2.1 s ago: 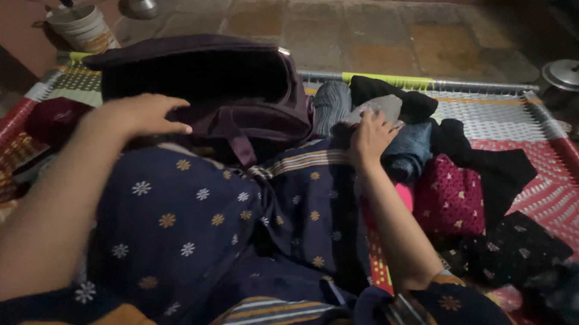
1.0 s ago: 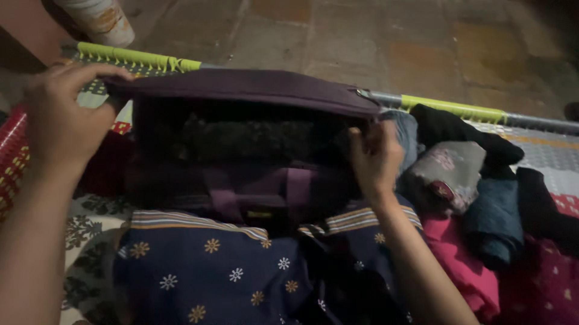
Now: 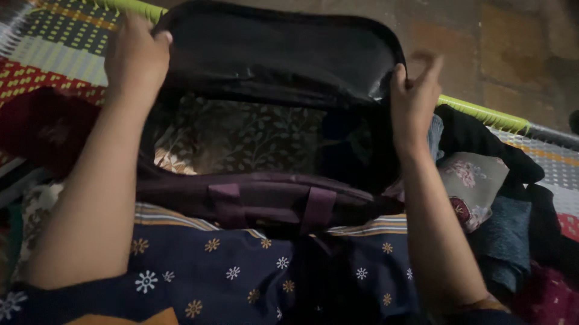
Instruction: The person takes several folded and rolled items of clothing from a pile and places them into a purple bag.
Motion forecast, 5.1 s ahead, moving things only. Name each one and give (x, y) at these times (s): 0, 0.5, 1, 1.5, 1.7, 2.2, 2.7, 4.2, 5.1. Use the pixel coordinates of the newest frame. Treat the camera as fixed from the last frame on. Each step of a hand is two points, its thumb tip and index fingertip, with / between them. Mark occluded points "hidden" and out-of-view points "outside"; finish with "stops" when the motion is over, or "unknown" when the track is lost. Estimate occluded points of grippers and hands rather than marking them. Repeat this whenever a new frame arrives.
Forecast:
purple duffel bag: (271, 149) (272, 146) (273, 155) (280, 148) (283, 150) (279, 149) (281, 148) (267, 132) (267, 132)
grey floral garment: (470, 185) (470, 185) (470, 185) (470, 185) (470, 185) (470, 185) (470, 185) (470, 185) (473, 164)
left hand: (171, 25)/(147, 14) (258, 79)/(266, 44) (248, 85)/(225, 66) (223, 55)/(216, 41) (220, 48)/(212, 35) (208, 54)/(204, 45) (208, 67)/(201, 61) (234, 76)/(221, 40) (333, 163)/(313, 154)
right hand: (404, 64)/(411, 82) (342, 96)/(344, 57) (354, 89)/(351, 78) (374, 72)/(393, 63) (374, 71)/(392, 59) (324, 137)/(324, 110) (335, 134)/(342, 108) (505, 140)/(515, 128) (465, 182)/(474, 158)

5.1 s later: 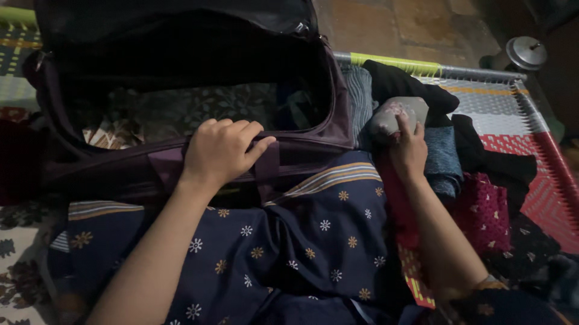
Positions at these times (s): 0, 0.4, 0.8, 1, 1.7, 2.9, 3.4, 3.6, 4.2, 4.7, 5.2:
grey floral garment: (399, 118) (432, 123) (461, 149) (357, 231) (342, 239) (304, 226) (346, 208) stops
left hand: (272, 140)/(252, 135) (276, 163)/(255, 127) (341, 207)/(340, 180) (333, 194)/(344, 196) (316, 190)/(336, 194) (271, 192)/(282, 198) (265, 184)/(296, 195) (273, 185)/(297, 195) (272, 187)/(296, 197) (273, 186)/(298, 204) (278, 191)/(294, 200)
right hand: (397, 136)/(399, 113) (449, 133)/(456, 118) (481, 166)/(505, 151) (372, 258)/(373, 237) (345, 235)/(375, 194) (347, 207)/(355, 179) (435, 159)/(437, 142) (329, 235)/(332, 179) (304, 215)/(306, 184) (283, 207)/(295, 180) (286, 207)/(290, 183)

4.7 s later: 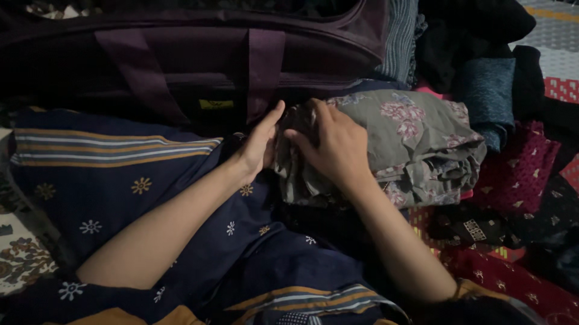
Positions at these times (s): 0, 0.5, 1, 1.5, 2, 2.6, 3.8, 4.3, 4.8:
grey floral garment: (375, 149) (373, 148) (372, 148) (383, 144) (393, 143) (372, 144) (358, 148) (363, 151) (384, 148)
left hand: (280, 102)/(305, 132) (285, 110)/(302, 126) (285, 111)/(300, 129) (256, 99)/(311, 117) (290, 114)/(312, 124) (298, 130)/(324, 145) (279, 145)/(279, 116) (269, 118)/(290, 122) (246, 111)/(308, 105)
right hand: (288, 131)/(310, 101) (291, 132)/(303, 103) (290, 132)/(302, 105) (268, 171)/(320, 97) (372, 134)/(390, 100) (313, 139)/(330, 115) (404, 138)/(412, 92) (291, 159)/(305, 116) (318, 150)/(343, 92)

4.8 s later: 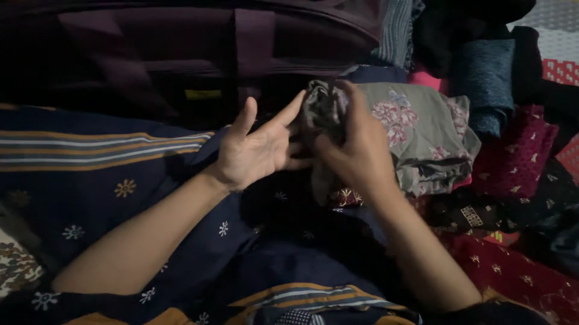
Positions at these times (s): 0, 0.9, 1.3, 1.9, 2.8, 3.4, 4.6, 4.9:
grey floral garment: (389, 140) (386, 138) (389, 141) (380, 142) (383, 142) (386, 142) (418, 130) (418, 133)
left hand: (246, 99)/(310, 94) (340, 123)/(350, 77) (344, 123)/(344, 97) (347, 126)/(335, 103) (334, 111)/(335, 103) (331, 114)/(331, 99) (336, 114)/(343, 91) (336, 115)/(342, 92)
right hand: (320, 142)/(347, 80) (355, 134)/(363, 104) (335, 151)/(349, 113) (381, 130)/(395, 92) (388, 142)/(388, 143) (317, 160)/(331, 108) (431, 138)/(458, 106) (408, 121)/(444, 104)

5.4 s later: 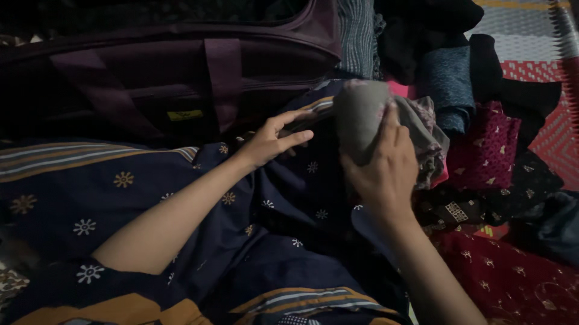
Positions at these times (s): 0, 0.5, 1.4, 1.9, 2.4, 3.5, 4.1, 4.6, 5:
purple duffel bag: (154, 52) (154, 52) (154, 52) (154, 52) (133, 25) (157, 32) (159, 38) (173, 42) (183, 47)
grey floral garment: (378, 135) (400, 131) (331, 155) (356, 24) outside (253, 31) (223, 43) (203, 40) (210, 32)
left hand: (310, 135)/(313, 113) (319, 134)/(333, 123) (281, 117)/(321, 123) (204, 38)/(191, 2) (192, 34)/(170, 63) (200, 43)/(183, 67) (206, 34)/(181, 64) (211, 34)/(188, 61) (210, 37)/(185, 65)
right hand: (346, 153)/(395, 106) (404, 137)/(455, 90) (355, 148)/(369, 114) outside outside (266, 55)/(277, 47) (258, 70)/(264, 64) (214, 7)/outside (205, 66)/(192, 62)

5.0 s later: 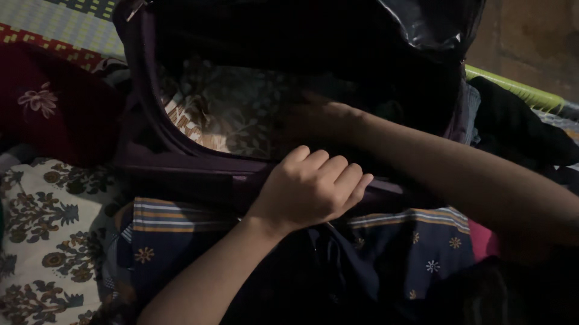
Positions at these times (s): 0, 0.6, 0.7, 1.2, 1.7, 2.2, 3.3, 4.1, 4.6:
purple duffel bag: (294, 128) (293, 124) (293, 125) (288, 126) (268, 111) stops
grey floral garment: (312, 113) (339, 109) (339, 109) (341, 112) (357, 119) stops
blue wave-patterned garment: (546, 225) (546, 225) (546, 225) (546, 225) (546, 225) (520, 213) (463, 271) (433, 269) (402, 267)
left hand: (365, 172)/(333, 184) (366, 171)/(331, 181) (368, 170)/(332, 182) (367, 176)/(338, 182) (385, 178)/(372, 174) (401, 268)/(415, 271) (407, 237)/(404, 229) (369, 207)/(371, 202) (320, 208)/(339, 219)
right hand: (305, 144)/(291, 135) (348, 143)/(333, 135) (341, 147)/(331, 141) (343, 151)/(344, 148) (557, 182)/(571, 169) (480, 220)/(537, 215) (433, 275)/(473, 251) (378, 280)/(401, 244) (362, 284)/(381, 236)

